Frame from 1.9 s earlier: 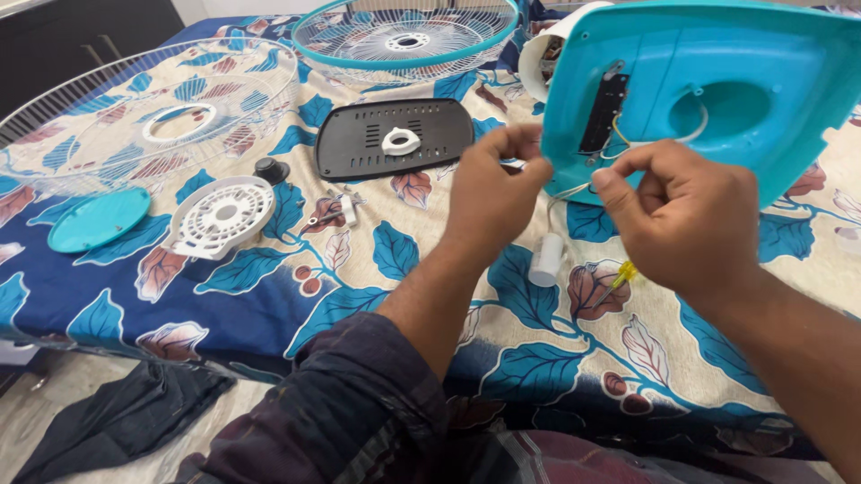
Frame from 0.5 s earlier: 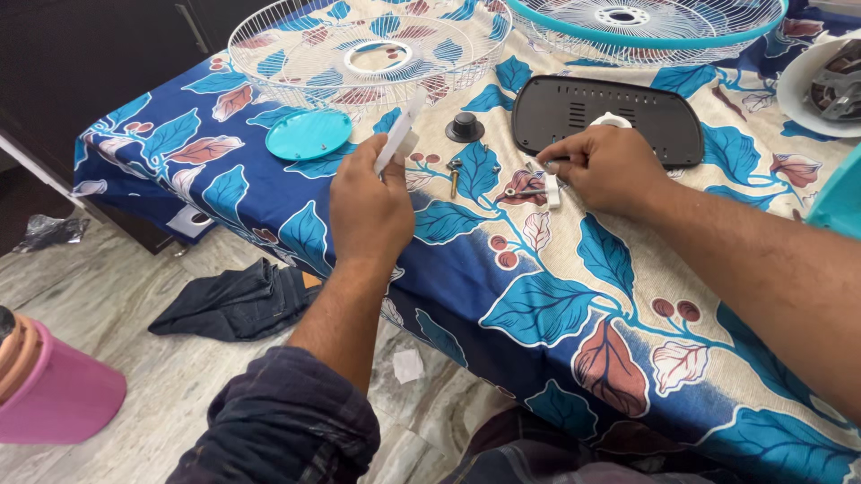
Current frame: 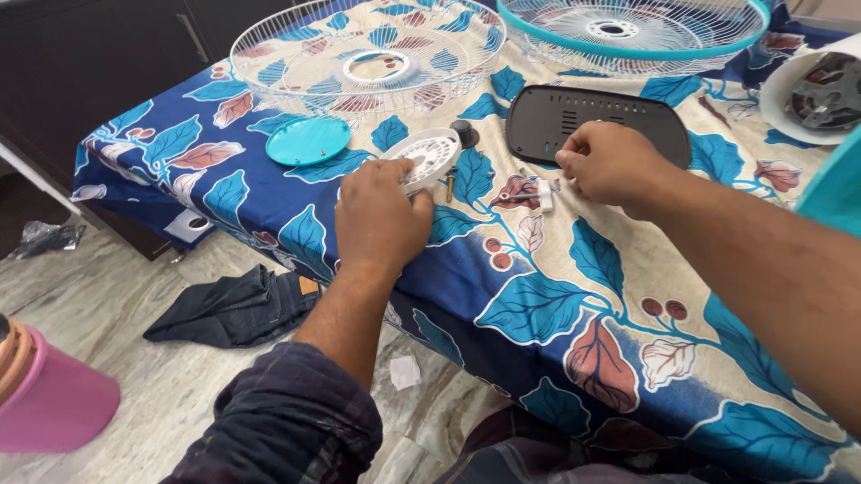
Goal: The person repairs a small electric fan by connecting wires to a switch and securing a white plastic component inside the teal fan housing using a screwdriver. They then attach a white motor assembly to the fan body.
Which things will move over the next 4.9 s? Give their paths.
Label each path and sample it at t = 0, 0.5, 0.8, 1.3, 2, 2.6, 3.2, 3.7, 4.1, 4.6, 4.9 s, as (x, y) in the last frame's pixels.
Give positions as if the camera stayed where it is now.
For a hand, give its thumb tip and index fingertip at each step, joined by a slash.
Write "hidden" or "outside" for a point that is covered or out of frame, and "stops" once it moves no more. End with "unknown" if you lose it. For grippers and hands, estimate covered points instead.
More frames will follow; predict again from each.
white cylindrical capacitor: (809, 314) (809, 314) (809, 314) (837, 307) outside outside outside outside outside outside outside
teal fan housing: (834, 186) (834, 186) (834, 186) (834, 186) (834, 186) (834, 186) (834, 186) (834, 186) (834, 186) outside outside
left hand: (425, 194)/(407, 166) (431, 175)/(420, 154) (585, 197)/(568, 183) (849, 307)/(788, 293) outside outside outside outside outside outside outside
right hand: (559, 159)/(564, 166) (691, 229)/(702, 225) outside outside outside outside outside outside outside outside outside

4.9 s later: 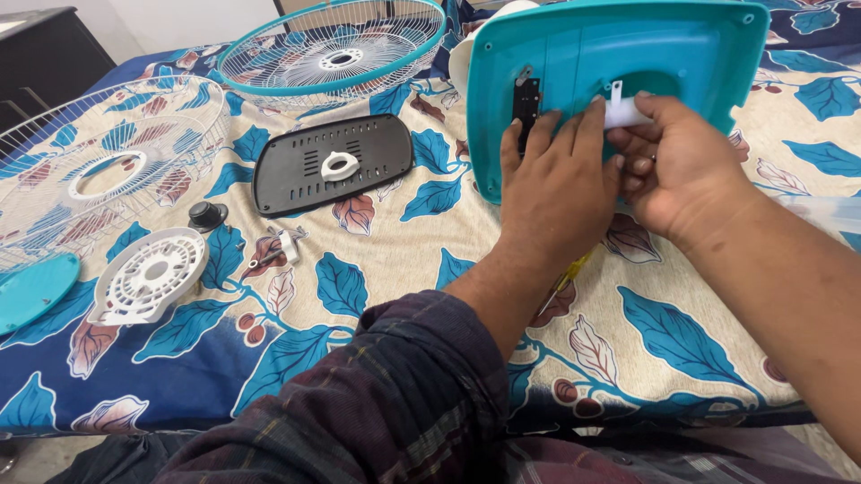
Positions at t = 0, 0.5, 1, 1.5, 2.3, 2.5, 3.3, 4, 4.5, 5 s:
white cylindrical capacitor: (624, 113) (613, 112) (612, 107) (605, 109) (615, 107) (614, 107) (604, 106) (596, 108) stops
left hand: (616, 161)/(595, 101) (590, 138)/(592, 83) (597, 131)/(594, 90) (594, 125)/(592, 91) (597, 125)/(592, 92) (598, 129)/(593, 93) (595, 128)/(591, 91) (593, 130)/(589, 91) (586, 127)/(580, 93) (586, 129)/(581, 94)
right hand: (646, 98)/(629, 119) (632, 100)/(616, 115) (639, 91)/(616, 111) (629, 97)/(614, 129) (643, 163)/(620, 180) (630, 157)/(619, 171) (617, 85)/(619, 83) (604, 91)/(607, 87) (597, 88)/(599, 82) (598, 89)/(614, 76)

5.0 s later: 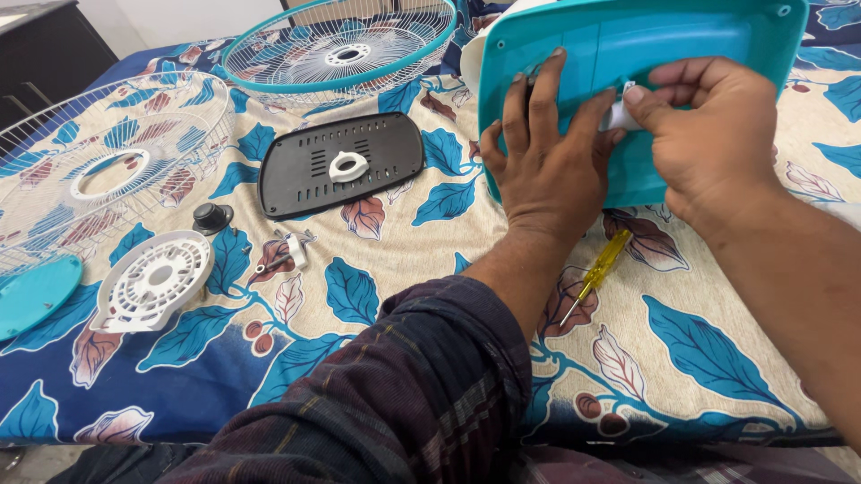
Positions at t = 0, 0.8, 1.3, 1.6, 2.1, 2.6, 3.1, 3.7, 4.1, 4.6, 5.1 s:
white cylindrical capacitor: (623, 114) (622, 112) (615, 115) (613, 115) (619, 113) (634, 112) (633, 122) (626, 133) stops
yellow screwdriver: (597, 273) (597, 273) (597, 273) (597, 273) (597, 273) (583, 284) (604, 278) (595, 204) (615, 231) (599, 192) (634, 167)
teal fan housing: (635, 94) (632, 96) (634, 96) (632, 96) (634, 93) (631, 97) (630, 103) (629, 112) stops
left hand: (615, 133)/(610, 97) (618, 130)/(610, 94) (613, 135)/(610, 94) (618, 135)/(609, 96) (617, 132)/(609, 97) (622, 135)/(606, 97) (625, 141)/(607, 95) (563, 74)/(547, 68) (598, 259)/(585, 273) (614, 233)/(622, 272) (661, 209)/(675, 235)
right hand: (629, 91)/(646, 78) (626, 89)/(639, 79) (634, 95)/(640, 93) (631, 92)/(650, 100) (637, 93)/(652, 91) (578, 268)/(589, 253) (578, 310)/(593, 281) (605, 249)/(604, 218) (657, 219)/(652, 198) (606, 200)/(578, 205) (646, 156)/(622, 171)

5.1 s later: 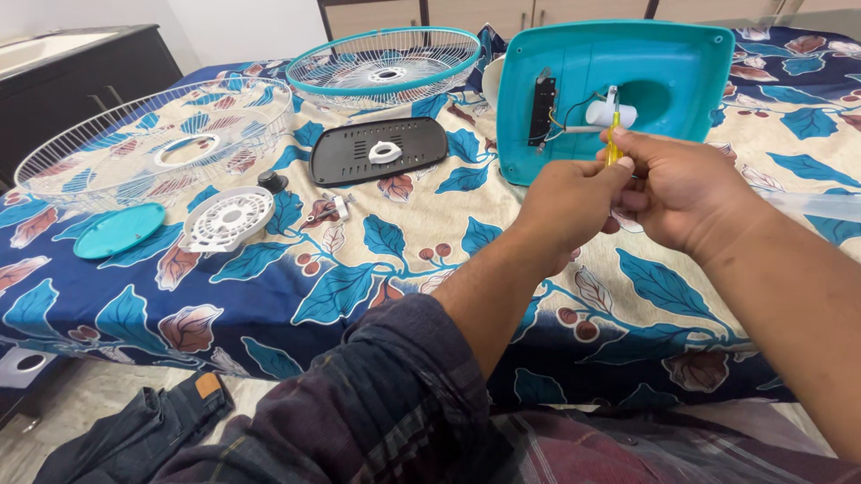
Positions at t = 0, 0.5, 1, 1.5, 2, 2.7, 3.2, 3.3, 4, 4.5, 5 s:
yellow screwdriver: (613, 137) (614, 133) (616, 135) (617, 136) (619, 136) (621, 134) (623, 134) (636, 142) (648, 143) (641, 132) (635, 128)
left hand: (630, 162)/(642, 187) (632, 158)/(646, 183) (640, 160)/(636, 179) (644, 165)/(639, 183) (650, 160)/(644, 182) (653, 159)/(647, 178) (649, 154)/(627, 190) (618, 146)/(586, 188) (513, 173)/(503, 140) (512, 171)/(500, 135) (509, 170)/(500, 131)
right hand: (621, 128)/(606, 142) (624, 126)/(605, 138) (627, 130)/(605, 139) (630, 133)/(604, 140) (631, 129)/(607, 138) (635, 129)/(611, 139) (622, 122)/(616, 143) (634, 111)/(621, 131) (633, 114)/(630, 130) (649, 109)/(615, 128) (647, 115)/(627, 132)

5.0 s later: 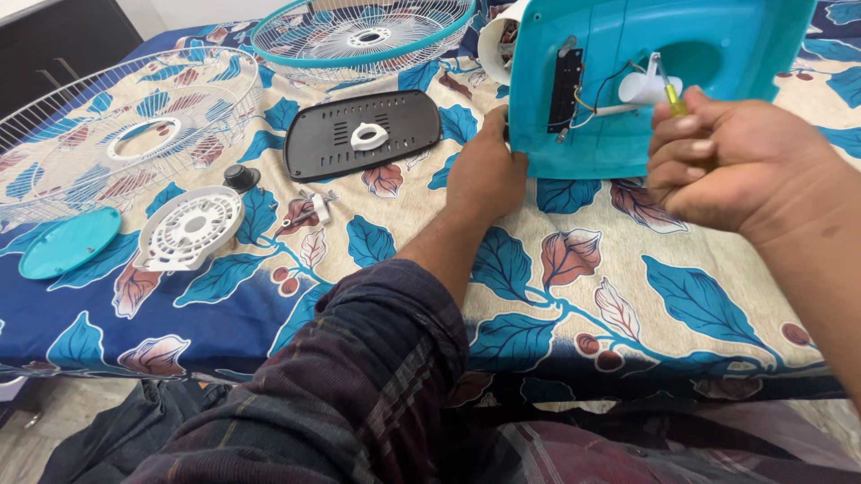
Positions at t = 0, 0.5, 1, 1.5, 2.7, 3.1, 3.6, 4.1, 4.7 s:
yellow screwdriver: (675, 102) (704, 96) (679, 126) (678, 130) (686, 118) (697, 100) (693, 100) (685, 116) hidden
right hand: (691, 86)/(665, 108) (706, 54)/(679, 84) (678, 90)/(648, 118) (678, 95)/(650, 123) (681, 102)/(688, 98) (680, 119)/(710, 90) (676, 115)/(704, 95) (660, 131)/(698, 109) (686, 73)/(667, 100)

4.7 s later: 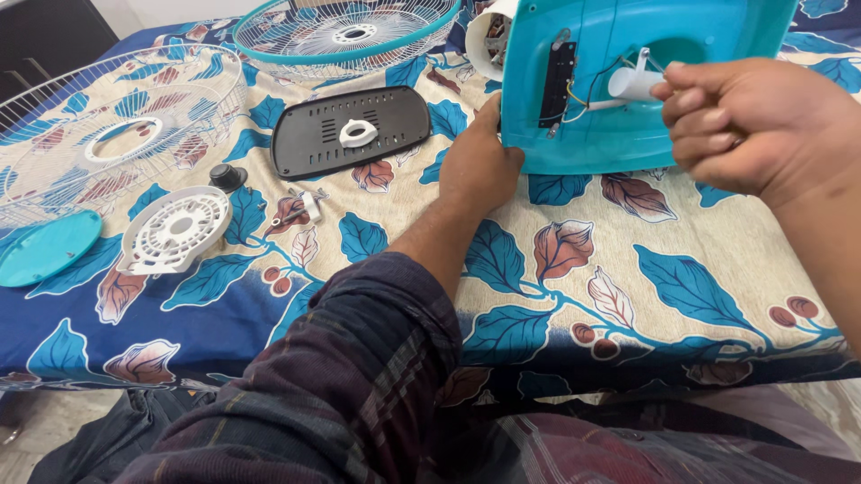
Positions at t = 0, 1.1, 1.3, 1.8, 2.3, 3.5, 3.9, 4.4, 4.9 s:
yellow screwdriver: hidden (673, 84) (679, 88) (656, 64) (694, 125) (393, 146) (225, 167) (296, 143) hidden
teal fan housing: (643, 75) (639, 73) (638, 69) (638, 71) (637, 71) (439, 118) stops
left hand: (515, 152)/(506, 91) (513, 154)/(506, 96) (516, 153)/(504, 93) (517, 153)/(506, 94) (520, 156)/(509, 96) (379, 151)/(395, 160) (237, 171)/(222, 162) (279, 150)/(269, 120) (309, 127)/(292, 115)
right hand: (673, 60)/(654, 88) (670, 66)/(652, 79) (675, 49)/(655, 83) (668, 81)/(676, 98) (661, 54)/(656, 68) (386, 135)/(387, 140) (332, 202)/(335, 160) (339, 199)/(352, 182) (382, 195)/(383, 167)

